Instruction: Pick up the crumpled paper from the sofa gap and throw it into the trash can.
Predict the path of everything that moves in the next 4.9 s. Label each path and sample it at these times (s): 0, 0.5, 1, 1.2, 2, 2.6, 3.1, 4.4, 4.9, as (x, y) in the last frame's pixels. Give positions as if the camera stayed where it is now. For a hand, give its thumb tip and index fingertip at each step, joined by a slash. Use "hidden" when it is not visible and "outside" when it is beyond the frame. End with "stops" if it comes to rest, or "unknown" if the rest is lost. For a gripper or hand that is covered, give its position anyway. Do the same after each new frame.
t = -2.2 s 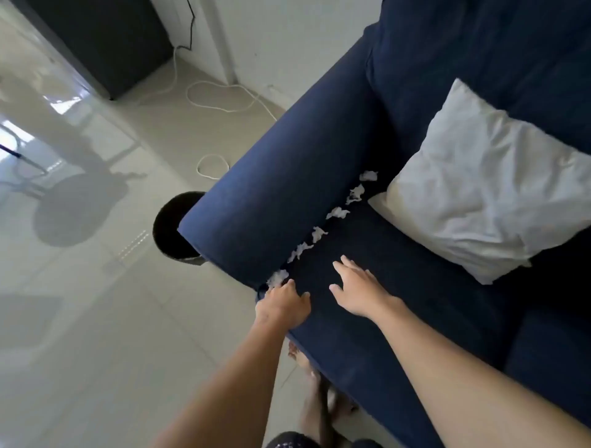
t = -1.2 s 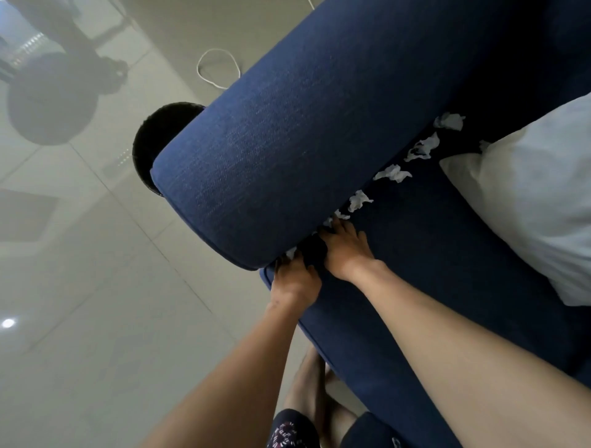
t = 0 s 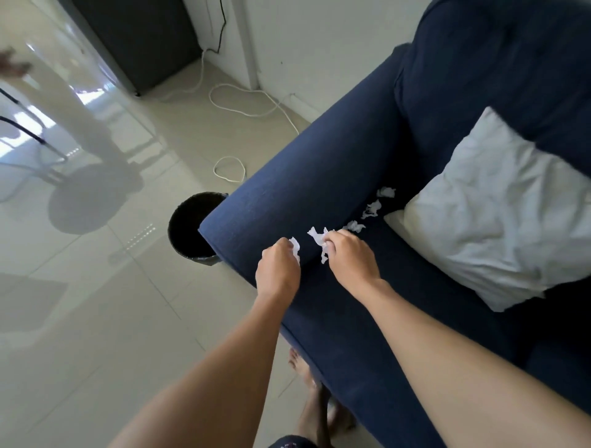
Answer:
crumpled white paper: (295, 248) (212, 167) (139, 182) (143, 189) hidden hidden hidden hidden hidden
crumpled white paper: (319, 240) (240, 158) (161, 164) (165, 175) hidden hidden hidden hidden hidden
crumpled white paper: (332, 246) (332, 246) (332, 246) (332, 246) (332, 246) (332, 246) hidden (336, 238) (351, 226)
crumpled white paper: (355, 226) (355, 226) (355, 226) (355, 226) (355, 226) (355, 226) (355, 226) (351, 224) (365, 214)
left hand: (284, 250)/(288, 245) (193, 167)/(204, 167) (124, 185)/(130, 181) (129, 191)/(136, 190) (165, 171)/(162, 174) (279, 138)/(268, 138) (359, 212)/(345, 209) (335, 244)/(338, 247) (344, 224)/(347, 218)
right hand: (334, 242)/(325, 239) (251, 148)/(246, 150) (166, 155)/(164, 157) (172, 168)/(168, 169) (192, 162)/(201, 154) (303, 139)/(306, 120) (386, 210)/(385, 194) (366, 225)/(360, 228) (378, 215)/(372, 212)

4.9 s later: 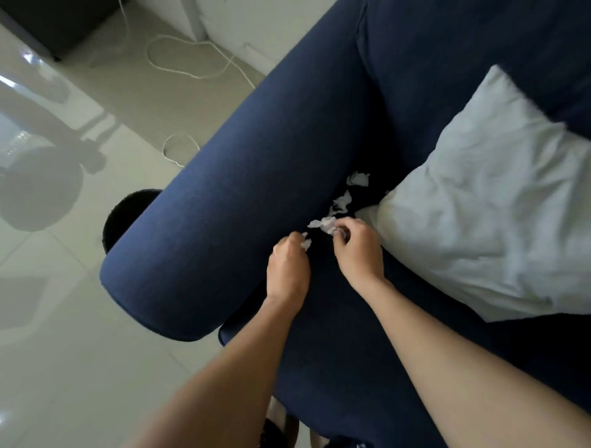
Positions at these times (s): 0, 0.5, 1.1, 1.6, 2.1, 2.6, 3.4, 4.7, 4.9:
crumpled white paper: (306, 243) (231, 161) (56, 158) (51, 209) hidden hidden hidden hidden hidden
crumpled white paper: (324, 224) (270, 147) (84, 142) (70, 193) hidden hidden hidden hidden hidden
left hand: (294, 247)/(300, 233) (216, 163)/(229, 154) (44, 163)/(62, 161) (46, 215)/(56, 212) (48, 184)/(59, 188) (150, 111)/(151, 111) (355, 204)/(346, 189) (345, 211)/(348, 204) (346, 210)/(345, 207)
right hand: (339, 229)/(332, 224) (290, 154)/(285, 153) (100, 140)/(102, 143) (83, 190)/(82, 194) (94, 182)/(103, 173) (174, 96)/(192, 83) (384, 196)/(383, 183) (355, 183)/(352, 181) (363, 180)/(358, 177)

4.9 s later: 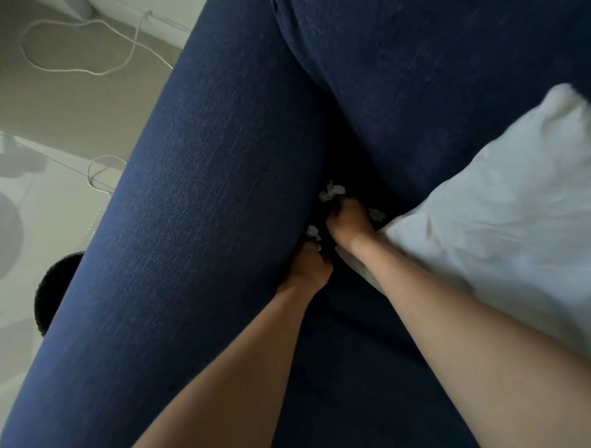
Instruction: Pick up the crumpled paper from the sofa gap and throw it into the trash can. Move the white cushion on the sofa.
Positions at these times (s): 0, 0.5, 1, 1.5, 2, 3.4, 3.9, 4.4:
crumpled white paper: (313, 234) (316, 253) (198, 275) outside outside hidden hidden hidden
crumpled white paper: (331, 191) (368, 214) (320, 216) outside outside hidden hidden hidden
white cushion: (513, 222) (513, 222) (513, 222) (513, 222) (513, 222) (513, 222) (513, 222) (481, 238)
left hand: (321, 252)/(320, 241) (313, 270)/(320, 271) (163, 310)/(191, 377) outside outside outside outside/(564, 187) outside
right hand: (335, 209)/(327, 201) (369, 224)/(379, 231) (353, 250)/(338, 241) outside outside outside unknown

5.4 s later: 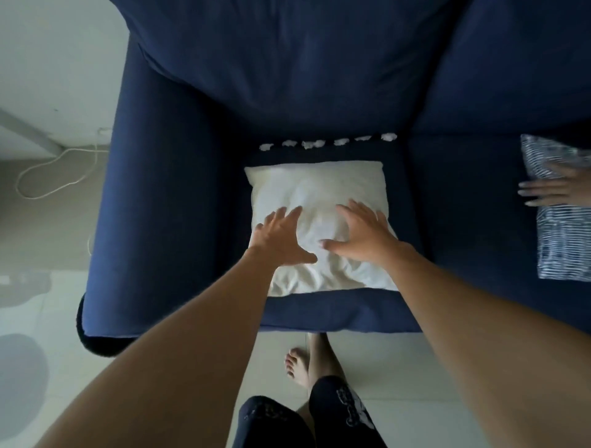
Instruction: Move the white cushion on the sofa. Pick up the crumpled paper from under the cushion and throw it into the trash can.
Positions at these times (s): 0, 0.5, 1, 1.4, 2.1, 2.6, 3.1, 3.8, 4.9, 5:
white cushion: (319, 226) (321, 234) (318, 233) (323, 253) (322, 266) stops
crumpled white paper: (266, 147) (266, 147) (266, 147) (266, 147) (266, 147) (266, 147) (266, 147) (263, 143) (156, 154) (116, 174)
crumpled white paper: (289, 143) (289, 143) (289, 143) (289, 143) (289, 143) (289, 143) (289, 143) (283, 140) (175, 138) (141, 157)
left hand: (314, 257)/(300, 205) (307, 204)/(271, 190) (312, 221)/(264, 196) (308, 246)/(266, 218) (288, 120)/(262, 108) (272, 156)/(259, 147) (273, 152)/(270, 140) (270, 149)/(269, 147) (154, 151)/(157, 157) (112, 175)/(117, 178)
right hand: (320, 243)/(337, 205) (350, 199)/(379, 183) (338, 208)/(371, 202) (338, 240)/(372, 230) (299, 120)/(325, 105) (287, 158)/(298, 141) (279, 154)/(281, 144) (279, 151)/(282, 148) (176, 137)/(178, 143) (142, 156)/(140, 160)

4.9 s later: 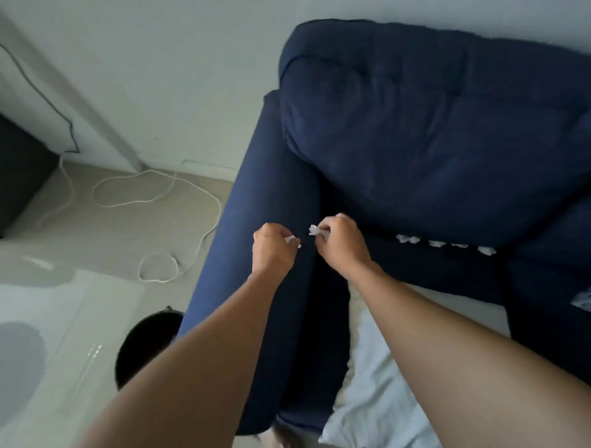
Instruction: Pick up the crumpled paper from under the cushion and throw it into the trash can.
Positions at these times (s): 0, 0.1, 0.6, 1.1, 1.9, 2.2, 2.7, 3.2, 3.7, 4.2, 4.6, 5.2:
crumpled white paper: (292, 240) (249, 251) (91, 334) (84, 374) hidden hidden hidden hidden hidden hidden hidden hidden
crumpled white paper: (318, 231) (280, 242) (116, 311) (89, 367) hidden hidden hidden hidden hidden hidden hidden hidden
crumpled white paper: (407, 239) (407, 239) (407, 239) (407, 239) (407, 239) (407, 239) (407, 239) (407, 239) (414, 240) (421, 242) (434, 228) (321, 188)
crumpled white paper: (437, 244) (437, 244) (437, 244) (437, 244) (437, 244) (437, 244) (437, 244) (437, 244) (440, 244) (444, 244) (450, 240) (348, 188)
left hand: (294, 239)/(293, 244) (247, 253)/(250, 256) (86, 336)/(90, 330) (59, 380)/(64, 376) (240, 236)/(231, 226) (348, 230)/(333, 216) (420, 253)/(403, 240) (421, 253)/(413, 236) (414, 251)/(407, 233) (420, 248)/(414, 243) (430, 227)/(422, 228) (314, 193)/(317, 194)
right hand: (321, 233)/(320, 237) (284, 243)/(280, 246) (117, 309)/(127, 315) (98, 346)/(99, 337) (264, 228)/(273, 210) (368, 231)/(375, 222) (440, 254)/(443, 244) (436, 253)/(436, 242) (429, 252)/(433, 240) (445, 253)/(444, 254) (466, 235)/(464, 230) (364, 183)/(360, 184)

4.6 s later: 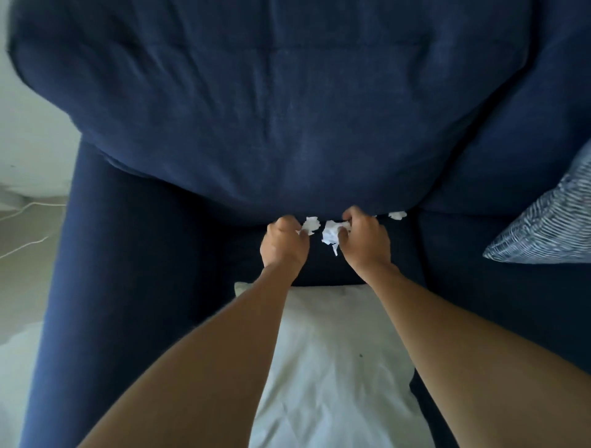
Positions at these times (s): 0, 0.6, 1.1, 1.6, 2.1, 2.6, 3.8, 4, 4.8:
crumpled white paper: (310, 224) (119, 231) outside outside hidden hidden hidden hidden hidden
crumpled white paper: (333, 233) (156, 223) outside outside hidden hidden hidden hidden hidden
left hand: (303, 227)/(298, 227) (109, 243)/(116, 241) outside outside outside outside/(0, 336) (382, 242)/(375, 220) (381, 238)/(375, 217) (379, 225)/(371, 209)
right hand: (345, 225)/(345, 217) (161, 217)/(163, 216) outside outside outside (28, 327)/(44, 300) (394, 248)/(402, 224) (394, 243)/(398, 217) (395, 228)/(392, 210)

